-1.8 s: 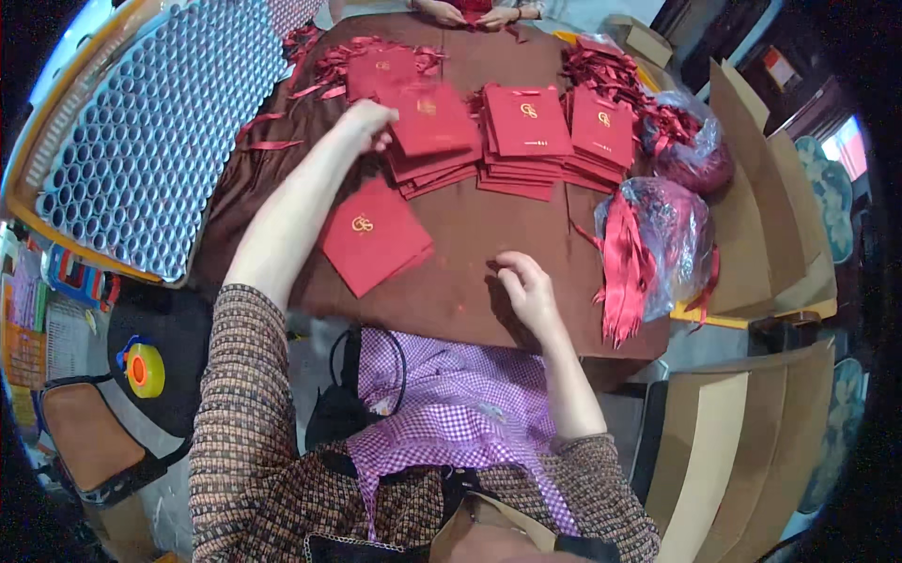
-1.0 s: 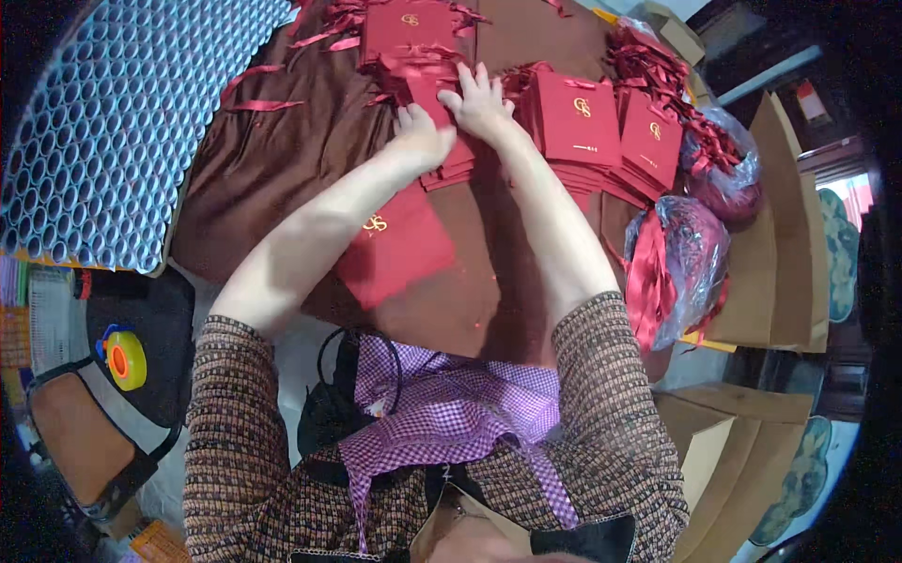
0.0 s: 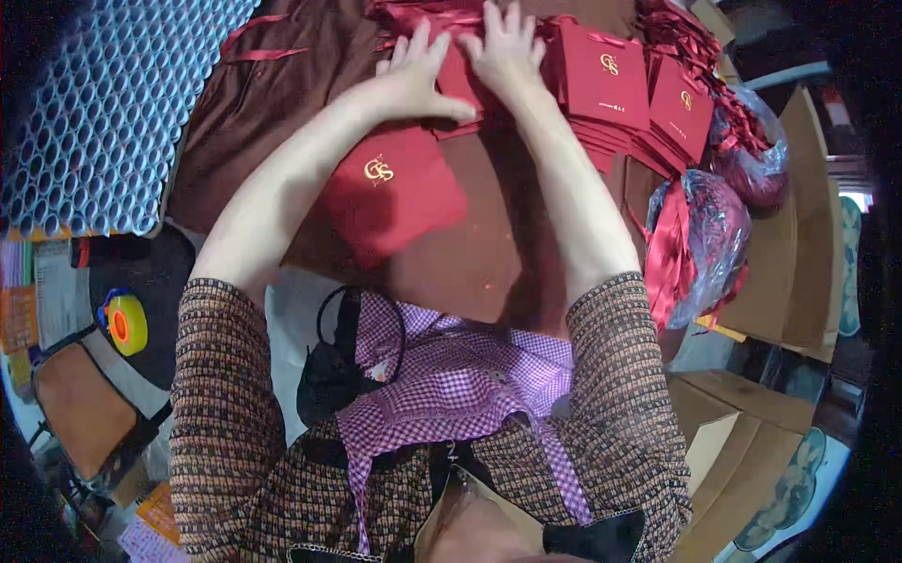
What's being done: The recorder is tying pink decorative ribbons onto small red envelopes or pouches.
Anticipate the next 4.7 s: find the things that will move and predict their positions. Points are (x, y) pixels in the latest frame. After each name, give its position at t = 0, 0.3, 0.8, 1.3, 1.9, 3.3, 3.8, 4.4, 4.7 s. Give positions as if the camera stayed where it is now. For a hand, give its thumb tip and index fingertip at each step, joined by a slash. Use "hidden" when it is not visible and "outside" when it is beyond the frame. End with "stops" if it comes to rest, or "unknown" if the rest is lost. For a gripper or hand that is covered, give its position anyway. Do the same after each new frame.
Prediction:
red paper gift bag with gold logo: (458, 70) (489, 72) stops
red paper gift bag with gold logo: (393, 191) (393, 191) (415, 215) (541, 313) (530, 299) (515, 303) stops
left hand: (464, 112)/(442, 30) (377, 130)/(358, 110) (361, 133)/(347, 120) (477, 219)/(483, 188) (488, 233)/(491, 207) (505, 248)/(513, 223) (502, 247)/(509, 218) stops
right hand: (471, 36)/(499, 3) (584, 102)/(591, 76) (674, 322)/(684, 311) (633, 348)/(640, 336) (630, 324)/(635, 325) (556, 257)/(558, 248) (543, 244)/(542, 235) (533, 240)/(537, 237) (530, 241)/(535, 239)

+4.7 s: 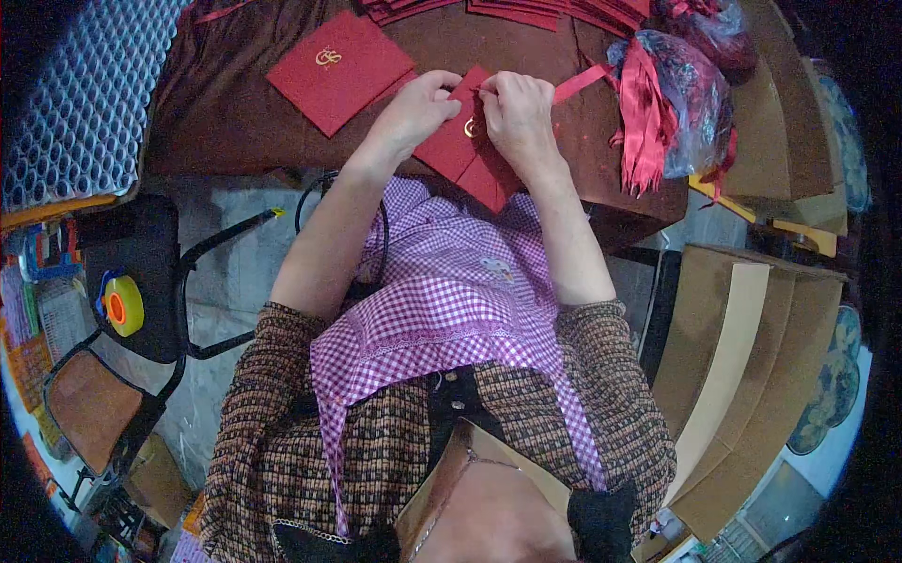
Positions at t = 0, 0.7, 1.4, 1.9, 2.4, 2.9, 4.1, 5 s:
red paper gift bag with gold logo: (478, 142) (477, 146) (485, 152) (473, 175) (481, 174) (494, 161) (503, 142) (504, 136)
pink satin ribbon: (572, 86) (569, 87) (579, 88) (566, 94) (468, 112) (490, 110) (513, 95) (502, 93)
left hand: (460, 106)/(460, 83) (458, 107)/(460, 84) (458, 110)/(468, 94) (456, 123)/(464, 116) (399, 73)/(409, 75) (445, 129)/(435, 114) (447, 135)/(453, 116) (447, 137)/(452, 118)
right hand: (484, 92)/(488, 88) (483, 93)/(487, 92) (494, 87)/(482, 72) (487, 112)/(481, 100) (511, 118)/(505, 108) (554, 97)/(552, 78) (501, 140)/(499, 129) (475, 131)/(482, 116)

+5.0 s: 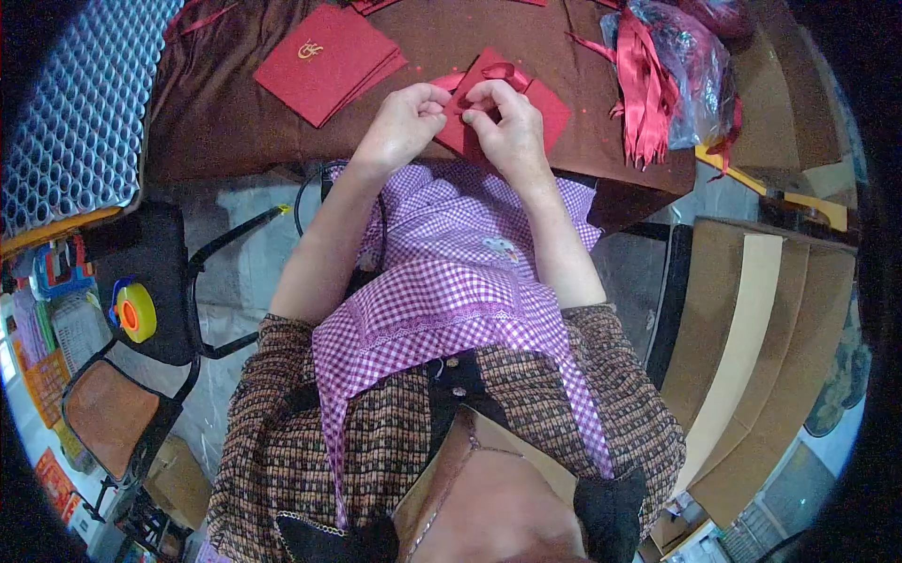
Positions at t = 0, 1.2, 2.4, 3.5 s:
red paper gift bag with gold logo: (500, 114) (508, 117) (502, 153) (488, 152)
pink satin ribbon: (493, 70) (492, 75) (479, 144) (449, 106)
left hand: (442, 120)/(446, 100) (446, 116)/(451, 107) (455, 128)/(454, 128) (363, 63)/(379, 68)
right hand: (470, 111)/(475, 96) (466, 111)/(468, 99) (487, 124)/(482, 121) (500, 130)/(496, 118)

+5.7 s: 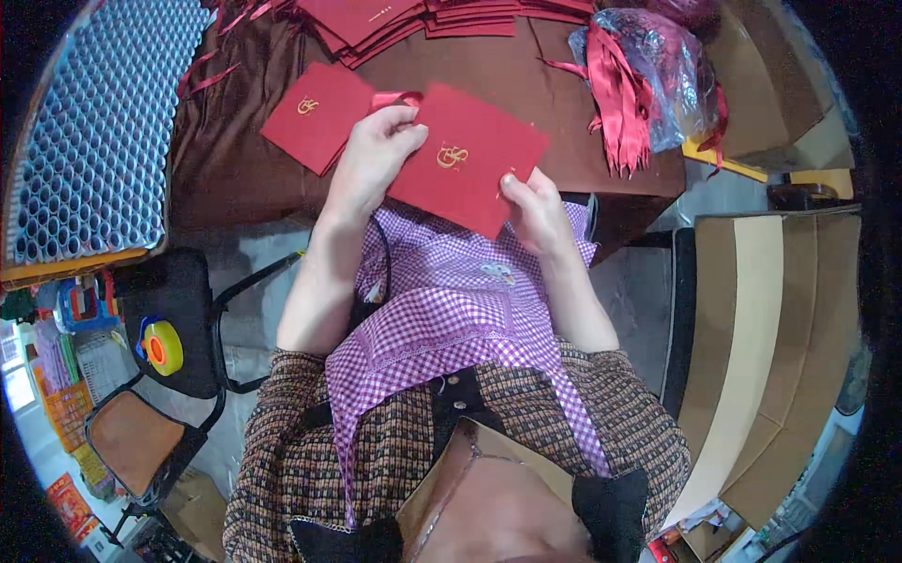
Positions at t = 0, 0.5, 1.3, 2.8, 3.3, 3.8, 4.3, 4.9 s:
pink satin ribbon: hidden hidden hidden hidden (549, 67) (514, 70) (516, 67) (510, 72)
left hand: (420, 128)/(420, 115) (413, 134)/(410, 115) (412, 131)/(411, 115) (415, 135)/(417, 118) (424, 139)/(425, 122) (429, 138)/(425, 123) stops
right hand: (506, 174)/(494, 157) (528, 171)/(524, 158) (620, 170)/(625, 172) (621, 133)/(618, 120) (519, 117)/(513, 107) (460, 121)/(460, 110) (459, 124)/(460, 119) (459, 127)/(466, 125)

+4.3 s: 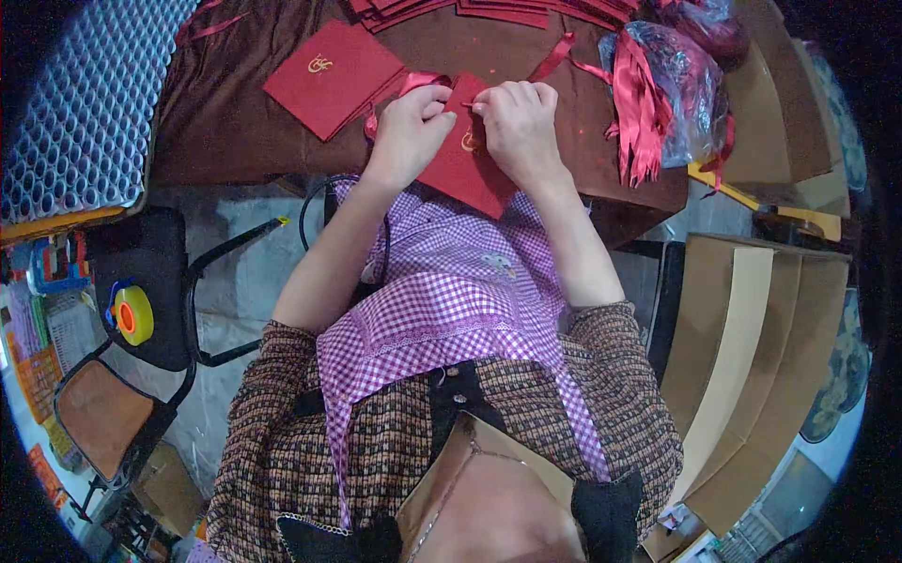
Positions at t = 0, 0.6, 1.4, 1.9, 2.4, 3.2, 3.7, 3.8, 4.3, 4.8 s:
red paper gift bag with gold logo: (475, 149) (474, 154) (481, 173) (479, 190) (480, 196) (485, 184) (486, 144) stops
pink satin ribbon: (421, 80) (429, 81) (453, 90) (461, 113) (471, 116) (464, 108) (454, 72) stops
pink satin ribbon: (551, 61) (546, 65) (559, 67) (552, 80) (481, 142) (523, 143) (515, 100) (501, 99) stops
left hand: (450, 116)/(445, 97) (455, 119)/(452, 96) (460, 135)/(467, 114) (470, 150)/(475, 142) (407, 102)/(414, 110) (441, 158)/(433, 154) (444, 115)/(432, 110) (445, 114)/(435, 109) (429, 136)/(444, 116) (432, 130)/(448, 114)
right hand: (481, 107)/(484, 102) (482, 110)/(490, 109) (502, 111)/(493, 101) (499, 137)/(496, 132) (515, 142)/(512, 137) (542, 79)/(553, 79) (562, 81)/(563, 73) (511, 122)/(512, 116) (469, 144)/(472, 136) (466, 136)/(473, 131)

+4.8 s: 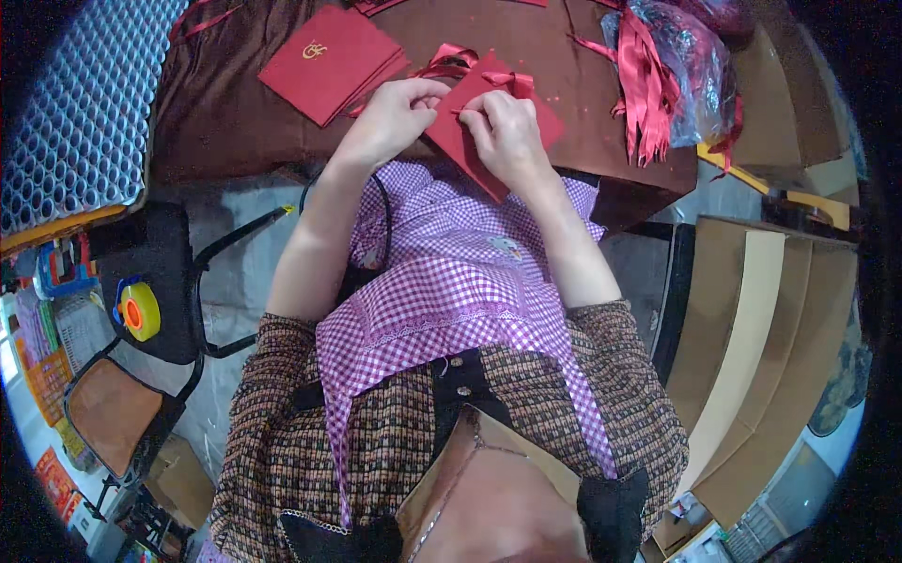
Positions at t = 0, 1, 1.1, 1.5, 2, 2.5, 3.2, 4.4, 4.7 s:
red paper gift bag with gold logo: (492, 125) (504, 114) (503, 111) (503, 151) (502, 157) (497, 179) (495, 161) (480, 155) (463, 113)
pink satin ribbon: (451, 55) (458, 50) (458, 48) (492, 73) (485, 74) (490, 87) (468, 93) (436, 77) (440, 60)
pink satin ribbon: (509, 80) (514, 78) (516, 75) (491, 140) (490, 148) (480, 156) (497, 124) (489, 100) (456, 55)
left hand: (432, 111)/(447, 94) (445, 110)/(451, 91) (444, 110)/(449, 92) (456, 126)/(465, 114) (455, 132)/(462, 122) (449, 131)/(448, 132) (378, 85)/(381, 81) (441, 120)/(462, 109) (419, 78)/(442, 63)
right hand: (467, 116)/(475, 111) (462, 115)/(472, 112) (467, 112)/(472, 103) (497, 111)/(487, 105) (490, 119)/(486, 113) (494, 137)/(489, 133) (505, 124)/(503, 117) (570, 73)/(572, 74) (514, 177)/(502, 121)

